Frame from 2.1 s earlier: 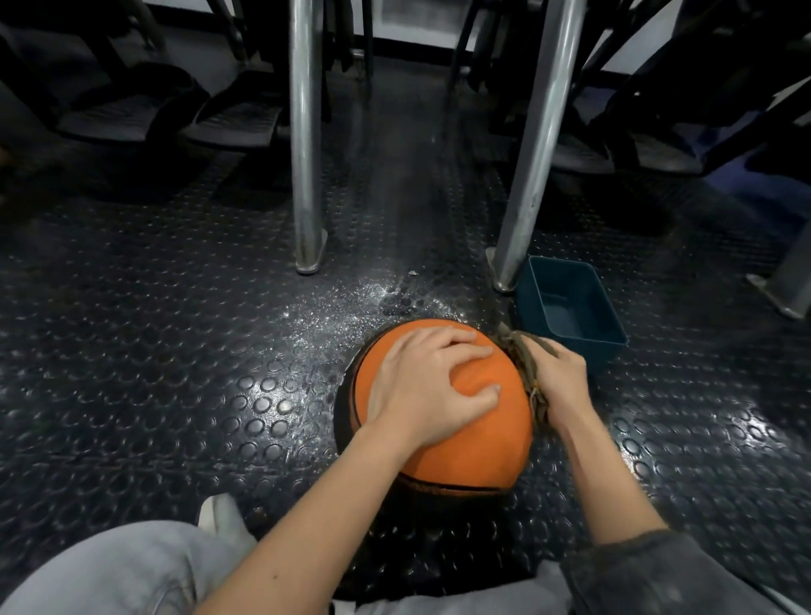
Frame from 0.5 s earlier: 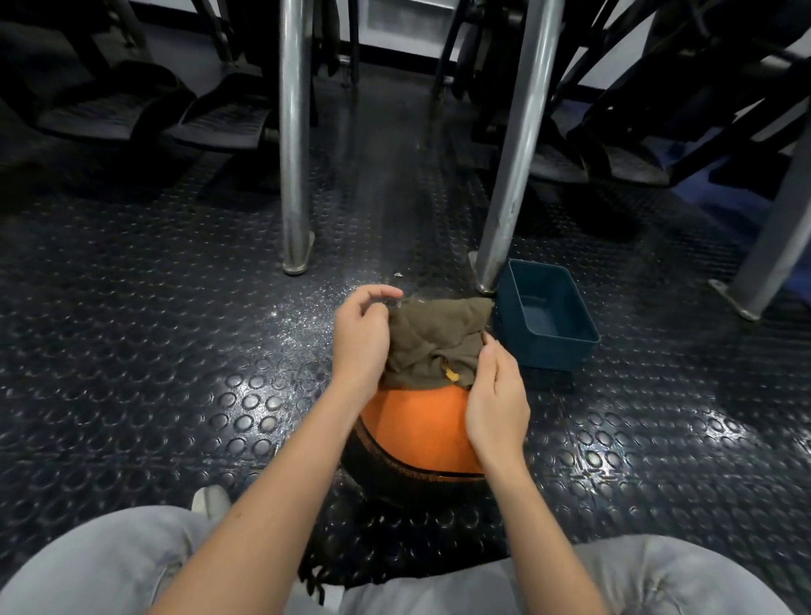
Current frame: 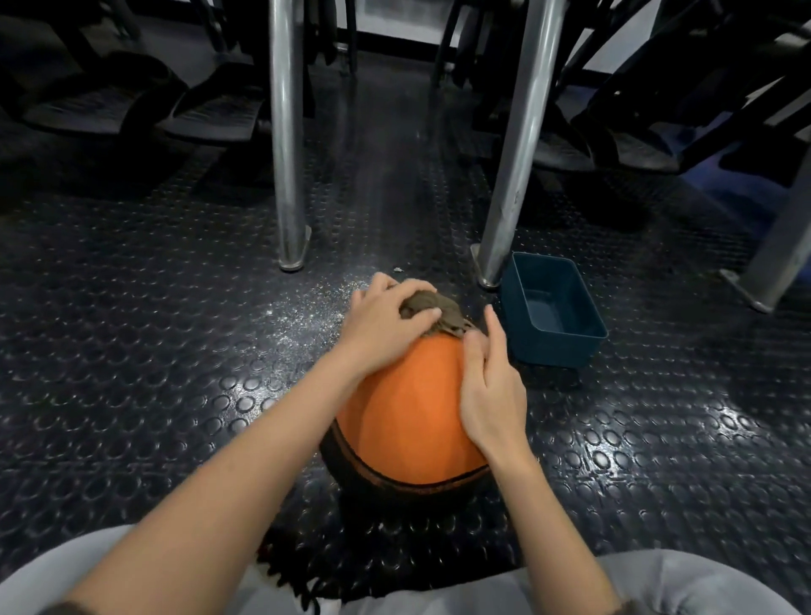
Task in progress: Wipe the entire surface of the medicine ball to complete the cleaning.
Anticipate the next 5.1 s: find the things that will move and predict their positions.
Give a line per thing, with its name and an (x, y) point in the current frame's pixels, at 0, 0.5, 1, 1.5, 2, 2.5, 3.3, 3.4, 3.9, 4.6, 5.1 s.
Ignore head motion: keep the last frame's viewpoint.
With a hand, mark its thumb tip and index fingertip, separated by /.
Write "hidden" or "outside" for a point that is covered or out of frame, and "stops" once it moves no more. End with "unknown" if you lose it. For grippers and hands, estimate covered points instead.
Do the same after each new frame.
olive green cleaning cloth: (433, 312) (430, 305) (358, 319) (340, 315) (360, 288) (417, 337) (367, 299) (383, 306) (359, 298) (378, 389) (392, 281)
orange and black medicine ball: (412, 412) (412, 411) (419, 401) (419, 381) (417, 356) (412, 352) (407, 361) (413, 361) (407, 364) (413, 359) (405, 364)
left hand: (436, 306)/(437, 286) (426, 296)/(429, 285) (350, 311)/(350, 303) (334, 313)/(328, 310) (353, 282)/(352, 284) (420, 333)/(425, 314) (374, 268)/(375, 260) (397, 279)/(385, 265) (379, 271)/(377, 279) (375, 362)/(343, 351) (414, 257)/(414, 262)
right hand: (470, 329)/(483, 298) (449, 338)/(452, 317) (456, 322)/(461, 307) (467, 318)/(476, 309) (448, 282)/(447, 268) (446, 273)/(440, 263) (433, 291)/(429, 272) (436, 287)/(431, 270) (440, 299)/(431, 279) (440, 284)/(431, 272) (428, 290)/(422, 271)

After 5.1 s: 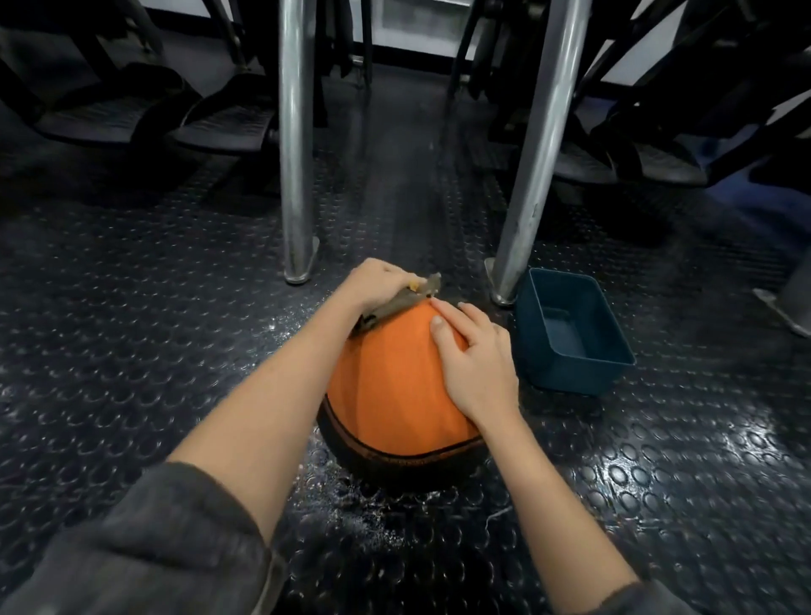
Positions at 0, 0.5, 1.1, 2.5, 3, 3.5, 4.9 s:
olive green cleaning cloth: (399, 302) (352, 360) (402, 375) hidden (498, 337) (478, 361) (486, 314)
orange and black medicine ball: (411, 396) (416, 381) (409, 387) (418, 367) (419, 379) (419, 386) (425, 388)
left hand: (423, 276)/(424, 282) (336, 337)/(324, 332) (353, 307)/(347, 280) (419, 270)/(404, 267) (424, 285)/(414, 277) (445, 301)/(431, 290) (425, 311)/(409, 281)
right hand: (438, 314)/(432, 292) (436, 291)/(428, 281) (402, 352)/(412, 332) unknown

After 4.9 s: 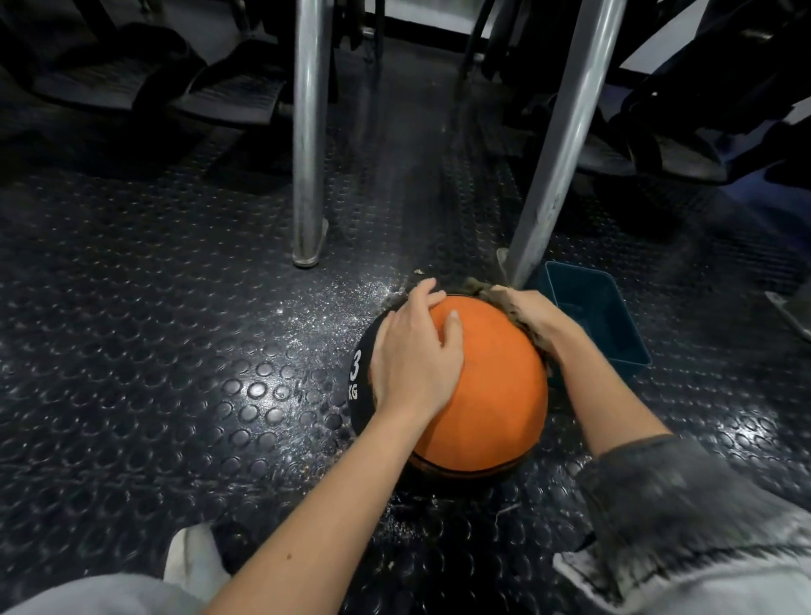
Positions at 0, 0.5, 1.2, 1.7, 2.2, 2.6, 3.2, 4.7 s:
olive green cleaning cloth: (507, 309) (484, 296) (417, 308) (440, 374) (450, 306) (375, 307) (394, 426) (593, 321)
orange and black medicine ball: (449, 387) (448, 387) (442, 389) (450, 384) (453, 392) (448, 389) (456, 394) (452, 412)
left hand: (451, 306)/(433, 273) (443, 300)/(433, 271) (395, 296)/(385, 304) (466, 398)/(467, 364) (466, 277)/(470, 285) (383, 290)/(393, 317) (372, 383)/(385, 363) (563, 320)/(502, 269)
right hand: (484, 285)/(477, 297) (478, 277)/(464, 287) (516, 324)/(507, 303) (498, 296)/(485, 282) (492, 314)/(482, 294) (497, 308)/(482, 294) (493, 299)/(478, 289) (638, 302)/(648, 264)

